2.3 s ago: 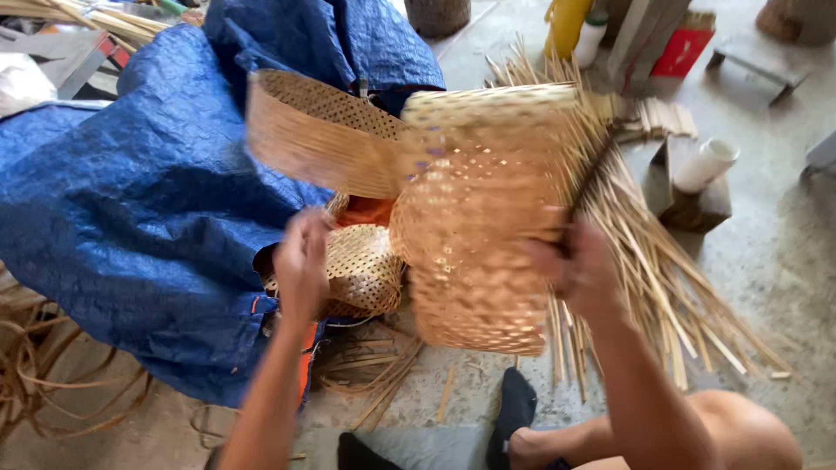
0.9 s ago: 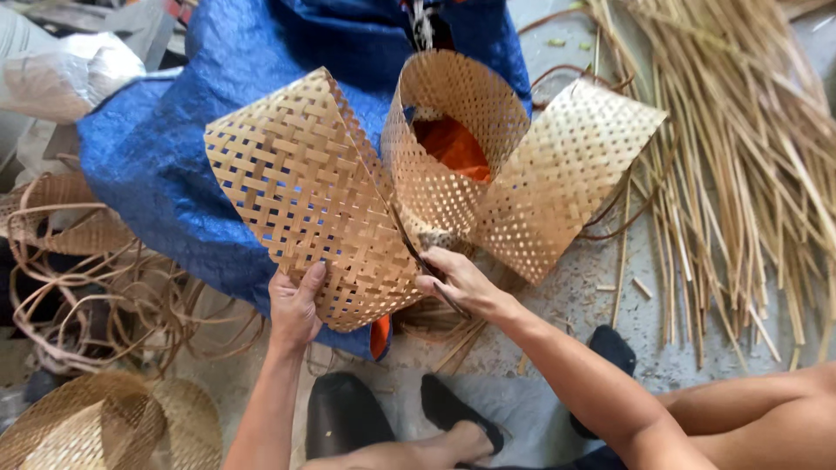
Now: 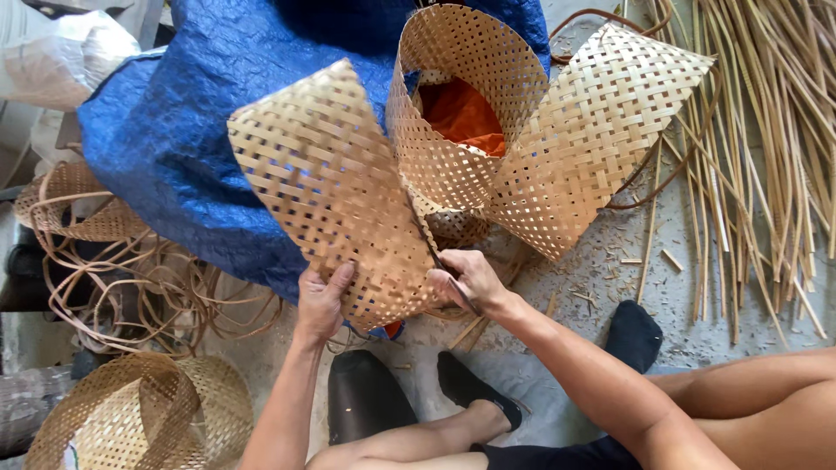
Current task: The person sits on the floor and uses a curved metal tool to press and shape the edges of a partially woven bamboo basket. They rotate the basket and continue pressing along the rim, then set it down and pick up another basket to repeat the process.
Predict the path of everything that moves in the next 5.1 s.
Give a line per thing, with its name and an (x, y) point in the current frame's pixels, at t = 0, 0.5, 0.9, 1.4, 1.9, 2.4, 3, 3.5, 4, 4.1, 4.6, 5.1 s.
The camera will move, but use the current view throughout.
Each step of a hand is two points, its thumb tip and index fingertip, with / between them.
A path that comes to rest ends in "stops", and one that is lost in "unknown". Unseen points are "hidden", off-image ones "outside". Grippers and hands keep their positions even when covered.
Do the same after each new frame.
large dark metal scissors: (440, 264) (443, 253) (442, 250) (453, 252) (447, 242) (443, 246) (441, 252) (445, 273) (450, 284) (453, 288) stops
woven bamboo basket band: (337, 202) (354, 213) (362, 221) (375, 229) (361, 230) (370, 232) (368, 236) (367, 236) (360, 236) (358, 237) (364, 234) (373, 243)
left hand: (351, 269)/(352, 254) (367, 283)/(371, 275) (372, 292)/(377, 283) (384, 305)/(390, 297) (367, 300)/(374, 291) (376, 307)/(383, 296) (373, 311)/(382, 301) (304, 226)/(324, 213) (329, 249)/(333, 228) (324, 251)/(326, 230) (332, 254)/(336, 236) (342, 264)/(346, 244)
right hand: (430, 269)/(442, 273) (436, 269)/(458, 274) (436, 266)/(458, 270) (446, 261)/(461, 270) (441, 262)/(443, 248) (432, 263)/(453, 262) (431, 268)/(450, 267) (438, 290)/(452, 292) (442, 300)/(465, 301) (446, 305)/(463, 297) (445, 300)/(461, 283) (445, 298)/(468, 292)

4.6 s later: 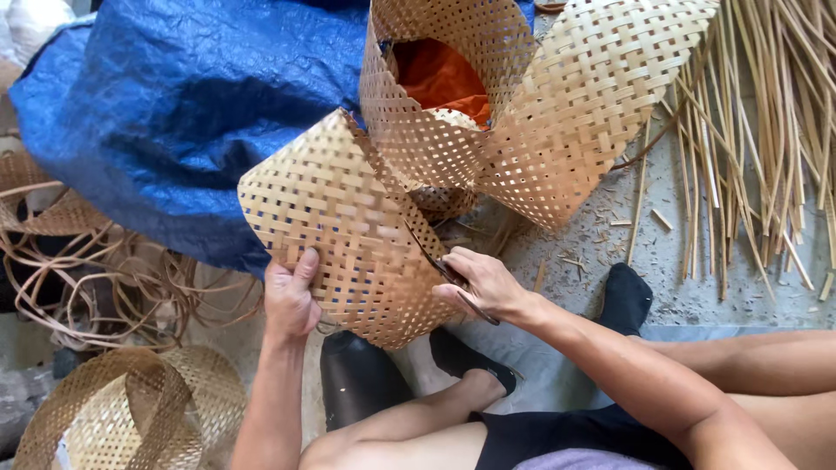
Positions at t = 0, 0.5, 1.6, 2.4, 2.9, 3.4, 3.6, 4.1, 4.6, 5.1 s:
large dark metal scissors: (445, 270) (450, 275) (452, 270) (451, 271) (455, 267) (457, 269) (457, 268) (468, 318) (435, 268) (436, 266)
woven bamboo basket band: (345, 228) (355, 237) (370, 241) (373, 253) (380, 257) (385, 267) (384, 269) (287, 254) (316, 218) (312, 213)
left hand: (311, 254)/(315, 233) (324, 262)/(327, 240) (346, 276)/(352, 257) (361, 299)/(368, 280) (375, 312)/(382, 291) (387, 326)/(393, 304) (374, 339)/(388, 302) (252, 329)/(244, 285) (309, 253)/(306, 229) (318, 254)/(315, 230)
right hand: (436, 292)/(451, 272) (437, 290)/(459, 280) (440, 282)/(460, 284) (441, 280)/(466, 284) (442, 276)/(468, 284) (443, 274)/(466, 285) (446, 279)/(464, 290) (464, 332)/(472, 316) (427, 285)/(454, 280) (430, 283)/(452, 271)

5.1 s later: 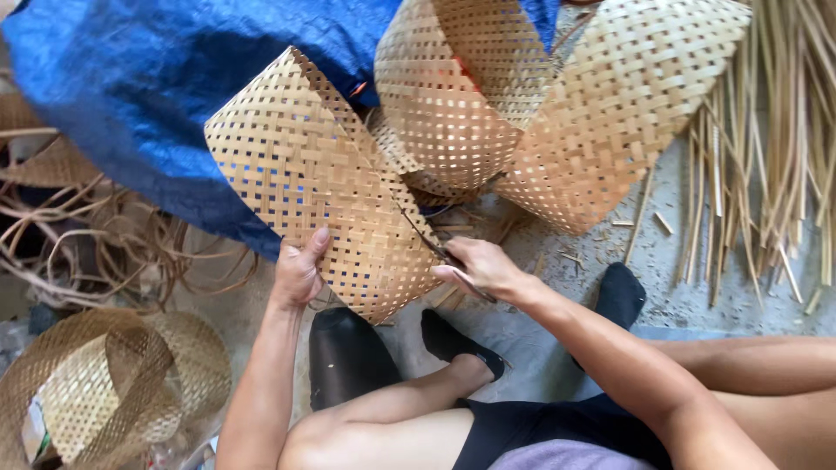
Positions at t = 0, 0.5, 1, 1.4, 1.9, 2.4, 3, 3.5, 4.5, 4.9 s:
large dark metal scissors: (444, 256) (444, 258) (446, 260) (445, 257) (452, 254) (460, 257) (457, 243) (441, 248) (454, 265) (448, 258)
woven bamboo basket band: (323, 189) (328, 191) (338, 195) (348, 201) (362, 206) (371, 217) (377, 226) (362, 239) (369, 231) (371, 236)
left hand: (325, 232)/(324, 207) (336, 241)/(336, 215) (351, 253)/(356, 233) (360, 261)/(366, 237) (377, 272)/(384, 249) (387, 287)/(393, 262) (393, 303)/(399, 282) (299, 289)/(326, 242) (349, 259)/(355, 240) (360, 267)/(364, 245)
right hand: (437, 272)/(459, 262) (433, 269)/(455, 270) (432, 264)/(461, 268) (434, 260)/(456, 264) (437, 253)/(462, 262) (439, 253)/(462, 260) (440, 243)/(463, 250) (430, 261)/(447, 261) (435, 271)/(459, 272) (435, 269)/(454, 270)

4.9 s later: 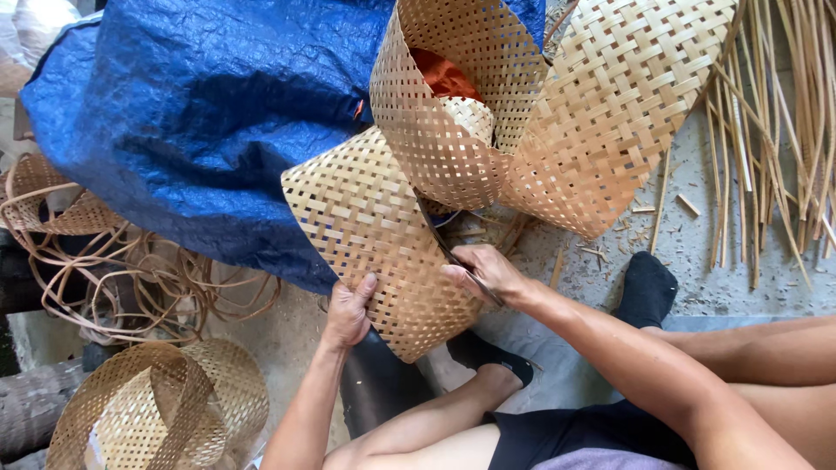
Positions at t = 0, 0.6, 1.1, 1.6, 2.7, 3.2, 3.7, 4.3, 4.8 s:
large dark metal scissors: (457, 261) (462, 259) (463, 257) (456, 260) (455, 257) (440, 284) (450, 268) stops
woven bamboo basket band: (379, 245) (385, 248) (388, 252) (386, 250) (388, 260) (373, 277) (320, 216) (326, 212) (337, 219)
left hand: (371, 278)/(374, 255) (384, 289)/(390, 269) (387, 296)/(394, 276) (381, 293)/(386, 273) (391, 304)/(398, 283) (284, 259)/(301, 239) (316, 247)/(312, 226) (330, 252)/(331, 235) (347, 264)/(350, 244)
right hand: (444, 273)/(464, 273) (445, 261)/(470, 270) (446, 260)/(474, 266) (444, 266)/(466, 268) (440, 263)/(464, 268) (435, 303)/(465, 294) (437, 284)/(457, 276) (439, 280)/(459, 276) (438, 273)/(461, 276)

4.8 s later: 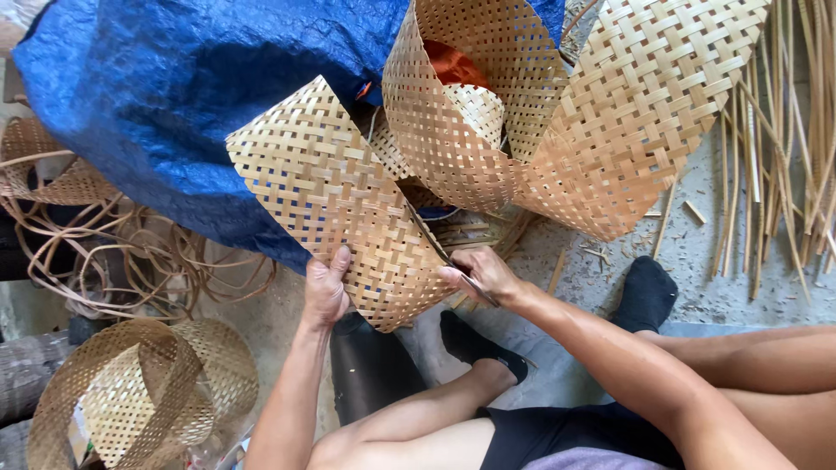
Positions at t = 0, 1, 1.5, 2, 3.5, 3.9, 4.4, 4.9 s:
large dark metal scissors: (452, 264) (461, 261) (462, 260) (463, 218) (455, 274) stops
woven bamboo basket band: (340, 206) (368, 219) (379, 230) (369, 231) (366, 239) (372, 240) (368, 240) (373, 244)
left hand: (348, 253)/(352, 233) (377, 277)/(382, 258) (387, 290)/(393, 273) (396, 307)/(403, 291) (337, 262)/(336, 239) (352, 268)/(357, 253) (354, 272)/(358, 255) (368, 280)/(373, 263)
right hand: (441, 268)/(463, 272) (446, 263)/(459, 264) (448, 264)/(462, 262) (454, 250)/(458, 247) (442, 290)/(458, 288) (441, 286)/(456, 280) stops

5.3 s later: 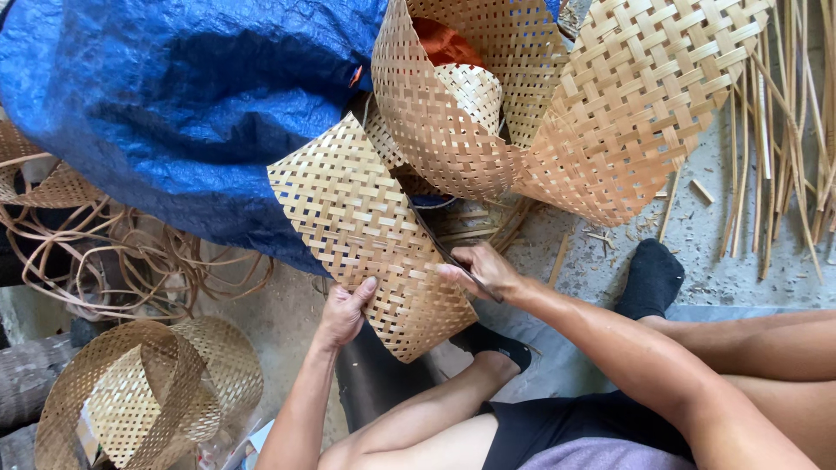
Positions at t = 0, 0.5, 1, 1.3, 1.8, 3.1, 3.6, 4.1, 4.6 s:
large dark metal scissors: (456, 261) (448, 250) (460, 251) (468, 189) (458, 225) outside (495, 172) (437, 265) (441, 277)
woven bamboo basket band: (372, 238) (374, 241) (385, 245) (346, 264) outside (59, 461) stops
woven bamboo basket band: (643, 102) (643, 102) (643, 102) (643, 102) (643, 102) (486, 76) (265, 243) (354, 241) (353, 247)
left hand: (372, 282)/(377, 263) (382, 291)/(387, 273) (396, 297)/(401, 282) (324, 326)/(322, 299) outside (288, 19)/outside (245, 321)/(263, 319) (335, 277)/(344, 258) (340, 281)/(347, 263)
right hand: (439, 268)/(468, 271) (438, 263)/(462, 275) (442, 249)/(457, 259) (465, 232)/(468, 232) (458, 255)/(451, 245) outside (490, 201)/(487, 200) (429, 283)/(439, 275) (436, 294)/(442, 282)

